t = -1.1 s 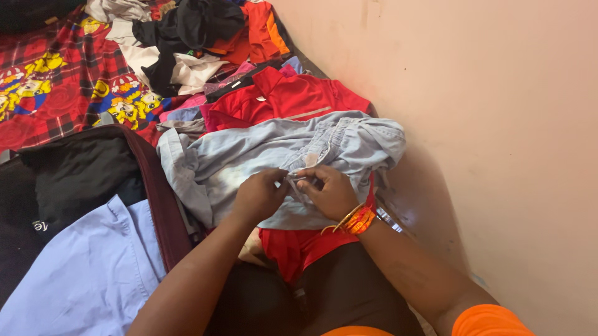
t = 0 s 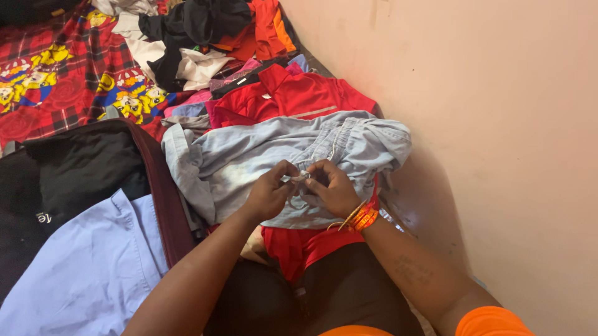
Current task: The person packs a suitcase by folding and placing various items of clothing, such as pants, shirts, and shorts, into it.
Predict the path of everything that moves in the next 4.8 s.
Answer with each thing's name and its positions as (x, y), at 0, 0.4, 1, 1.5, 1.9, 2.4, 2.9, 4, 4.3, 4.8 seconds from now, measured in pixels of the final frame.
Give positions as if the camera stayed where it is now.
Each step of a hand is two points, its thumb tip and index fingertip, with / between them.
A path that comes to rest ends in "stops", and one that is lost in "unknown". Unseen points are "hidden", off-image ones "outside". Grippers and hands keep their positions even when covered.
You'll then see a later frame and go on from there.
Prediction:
left hand: (294, 182)/(294, 178) (293, 185)/(289, 180) (285, 174)/(286, 169) (252, 150)/(290, 176) (229, 151)/(286, 194) (297, 207)/(299, 195) (291, 196)/(287, 196) (186, 145)/(207, 156) (265, 198)/(269, 195) (304, 207)/(305, 178)
right hand: (308, 182)/(308, 175) (305, 184)/(307, 181) (310, 185)/(311, 173) (314, 179)/(314, 191) (309, 202)/(302, 186) (308, 196)/(308, 190) (319, 176)/(312, 171) (346, 153)/(332, 174) (316, 234)/(326, 237) (327, 173)/(322, 161)

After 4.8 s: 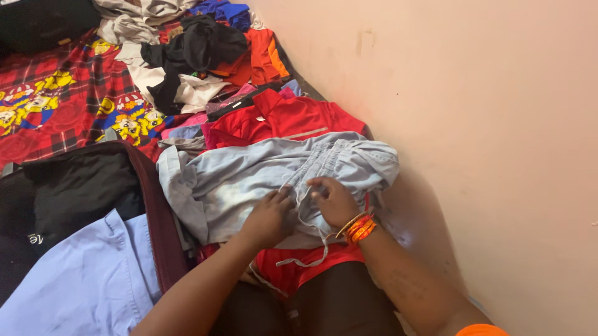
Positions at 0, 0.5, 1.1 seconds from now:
left hand: (292, 230)/(293, 201) (302, 229)/(299, 221) (292, 230)/(316, 209)
right hand: (314, 196)/(309, 184) (330, 203)/(321, 188) (337, 189)/(346, 157)

